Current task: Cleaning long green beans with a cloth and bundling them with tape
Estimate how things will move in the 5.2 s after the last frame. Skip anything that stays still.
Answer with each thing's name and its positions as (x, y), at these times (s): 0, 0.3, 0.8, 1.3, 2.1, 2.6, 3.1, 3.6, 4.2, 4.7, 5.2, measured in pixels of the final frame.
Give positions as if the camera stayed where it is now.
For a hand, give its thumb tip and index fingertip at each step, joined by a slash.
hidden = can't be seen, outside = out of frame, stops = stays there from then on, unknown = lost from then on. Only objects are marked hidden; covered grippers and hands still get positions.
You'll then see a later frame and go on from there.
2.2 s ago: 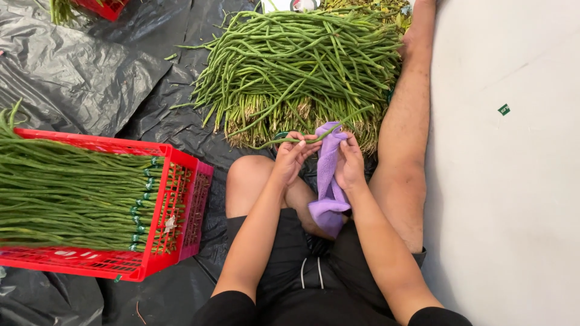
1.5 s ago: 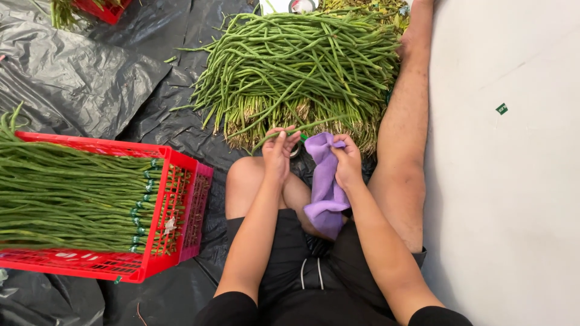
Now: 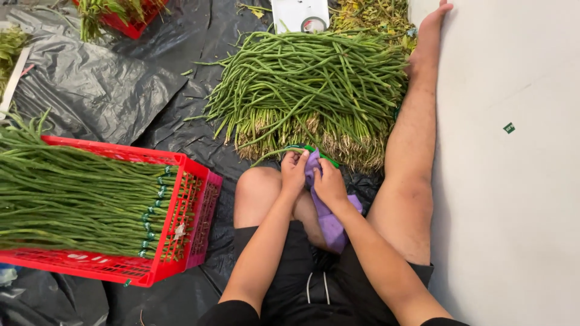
purple cloth: (330, 213) (328, 211) (333, 212) (333, 211) (337, 214) (335, 201) (335, 200) (331, 197) (330, 197) (330, 200) (332, 138)
long curved green bean: (294, 150) (287, 149) (259, 149) (265, 142) (253, 144) (313, 142) (298, 134) (314, 136) (309, 149) (315, 174) (319, 124)
left hand: (306, 151)/(306, 151) (296, 149)/(297, 151) (257, 143)/(259, 145) (272, 144)/(275, 139) (256, 141)/(257, 133) (316, 166)/(324, 151) (306, 158)/(307, 138) (315, 166)/(323, 152) (315, 169)/(316, 155) (325, 183)/(327, 169) (317, 140)/(318, 135)
right hand: (315, 169)/(316, 162) (310, 170)/(311, 170) (315, 175)/(316, 179) (316, 175)/(317, 178) (331, 185)/(333, 184) (332, 162)/(335, 158) (329, 164)/(334, 161) (332, 166)/(334, 165) (320, 165)/(327, 163) (324, 163)/(325, 159) (348, 151)/(357, 146)

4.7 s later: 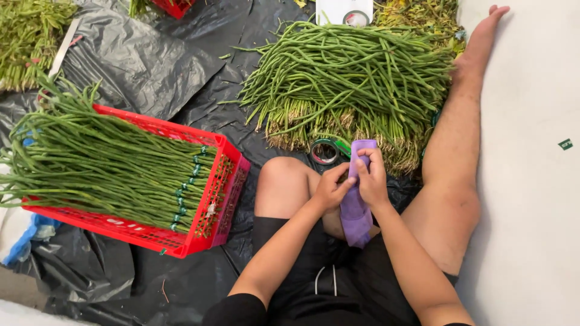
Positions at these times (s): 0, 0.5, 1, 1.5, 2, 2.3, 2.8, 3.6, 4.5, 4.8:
purple cloth: (356, 197) (365, 133) (360, 151) (361, 143) (347, 150) (344, 152) (338, 152) (378, 158) (372, 159) (369, 162)
long curved green bean: (343, 170) (356, 118) (361, 126) (379, 124) (371, 132) (361, 136) (355, 154) (382, 169) (361, 183) (359, 185)
left hand: (352, 180)/(355, 167) (353, 135)/(354, 129) (360, 144)/(354, 133) (374, 141)/(360, 137) (355, 148)/(362, 140) (349, 160)/(355, 150) (358, 164)/(357, 145) (338, 193)/(344, 190) outside outside
right hand: (354, 159)/(355, 155) (382, 149)/(393, 145) (387, 143)/(400, 120) (390, 130)/(399, 126) (368, 151)/(374, 158) (358, 150)/(381, 153) (368, 151)/(361, 146) (435, 143)/(428, 134) (417, 147)/(408, 139) (412, 151)/(401, 147)

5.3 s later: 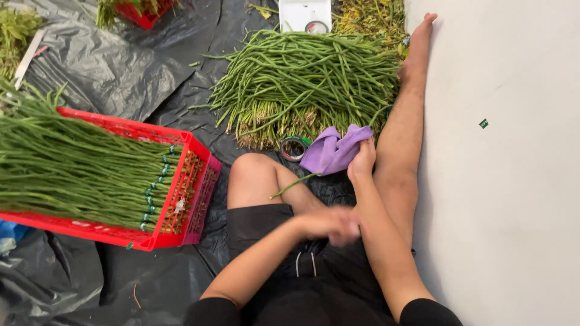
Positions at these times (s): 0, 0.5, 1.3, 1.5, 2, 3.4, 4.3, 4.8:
purple cloth: (333, 150) (338, 142) (348, 149) (362, 145) (301, 185) (294, 232) stops
long curved green bean: (324, 169) (324, 151) (324, 132) (307, 110) (259, 92) (267, 128) (294, 133) (294, 133)
long straighter green bean: (277, 117) (277, 117) (277, 117) (277, 117) (277, 117) (277, 117) (279, 112) (271, 105)
left hand: (355, 226)/(362, 225) (322, 161)/(326, 157) (302, 148)/(297, 151) (272, 130)/(271, 138) (239, 114)/(240, 103) (296, 144)/(262, 132) (269, 117)/(270, 116) (273, 122)/(273, 122)
right hand: (362, 134)/(357, 128) (364, 130)/(364, 119) (402, 127)/(405, 121) (411, 126)/(414, 123) (312, 198)/(304, 186) (317, 155)/(318, 149) (325, 149)/(328, 137) (320, 148)/(323, 135)

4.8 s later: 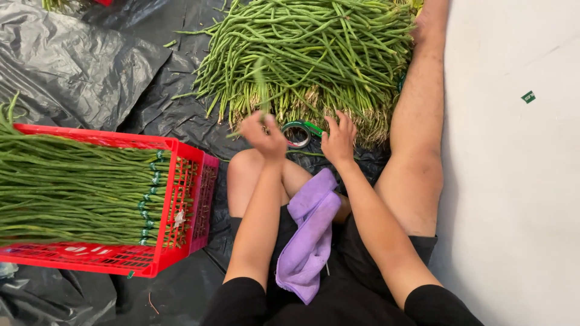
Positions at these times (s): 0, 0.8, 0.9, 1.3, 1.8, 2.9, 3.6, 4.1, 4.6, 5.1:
purple cloth: (308, 234) (308, 234) (308, 234) (308, 234) (307, 232) (321, 188) (323, 169) (324, 172) (323, 174) (331, 156)
long straighter green bean: (263, 95) (331, 114) (331, 115) (335, 122) (297, 105) (298, 109) (304, 114) (313, 120) (317, 122) (279, 104)
left hand: (268, 115)/(268, 114) (279, 116)/(275, 118) (278, 116)/(273, 115) (321, 130)/(328, 119) (290, 114)/(301, 111) (294, 116)/(303, 114) (308, 121)/(311, 116) (317, 126)/(318, 125) (318, 127)/(323, 128) (286, 108)/(290, 97)
right hand: (324, 131)/(326, 117) (384, 104)/(376, 100) (368, 107)/(357, 108) (325, 124)/(319, 120) (324, 178)/(314, 174) (333, 143)/(316, 129) (319, 139)/(336, 120) (325, 128)/(330, 132) (324, 125)/(329, 128) (339, 97)/(342, 105)

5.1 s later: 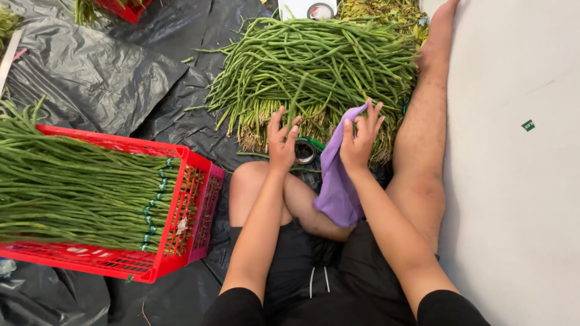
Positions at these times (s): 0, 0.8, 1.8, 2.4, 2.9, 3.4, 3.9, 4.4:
purple cloth: (337, 174) (336, 166) (330, 158) (327, 163) (319, 155) (332, 156) (349, 148) (344, 169)
long straighter green bean: (290, 121) (315, 132) (312, 139) (304, 131) (303, 136) (321, 139) (315, 129) (281, 119)
left hand: (295, 126)/(300, 115) (316, 144)/(321, 146) (322, 154)/(316, 127) (323, 152)/(316, 143) (309, 140)/(301, 141) (314, 146)/(314, 140) (310, 141)/(313, 132) (287, 135)/(283, 125)
right hand: (347, 119)/(349, 126) (323, 150)/(329, 151) (336, 147)/(337, 143) (325, 153)/(327, 148) (334, 148)/(334, 147) (359, 144)/(356, 153) (365, 146)/(366, 161) (344, 187)/(362, 195)

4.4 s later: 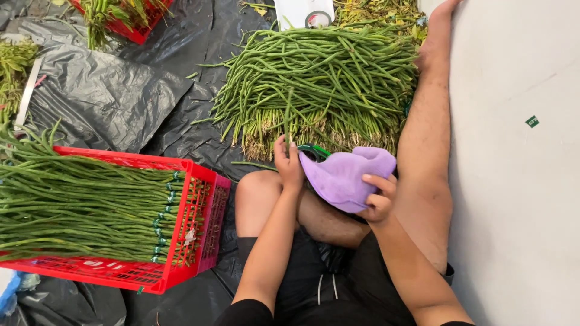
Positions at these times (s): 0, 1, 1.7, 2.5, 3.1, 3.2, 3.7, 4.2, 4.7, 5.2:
purple cloth: (348, 177) (341, 175) (338, 174) (341, 173) (341, 173) (340, 172) (351, 164) (394, 151) (356, 161) (348, 166)
long straighter green bean: (287, 129) (344, 150) (327, 135) (344, 147) (348, 146) (347, 146) (354, 151) (330, 134) (338, 148) (327, 147)
left hand: (294, 145)/(290, 136) (337, 164)/(338, 153) (321, 152)/(324, 147) (339, 160)/(336, 162) (344, 169)/(340, 167) (341, 169)/(338, 169) (346, 170)/(341, 170) (319, 154)/(322, 161) (343, 170)/(337, 176) (326, 155)/(330, 159)
right hand: (350, 194)/(369, 202) (355, 162)/(346, 152) (357, 155)/(348, 151) (355, 157)/(344, 146) (353, 153)/(345, 148) (346, 155)/(339, 151) (369, 148)/(363, 146) (434, 142)/(430, 131) (342, 157)/(340, 144) (347, 156)/(344, 144)

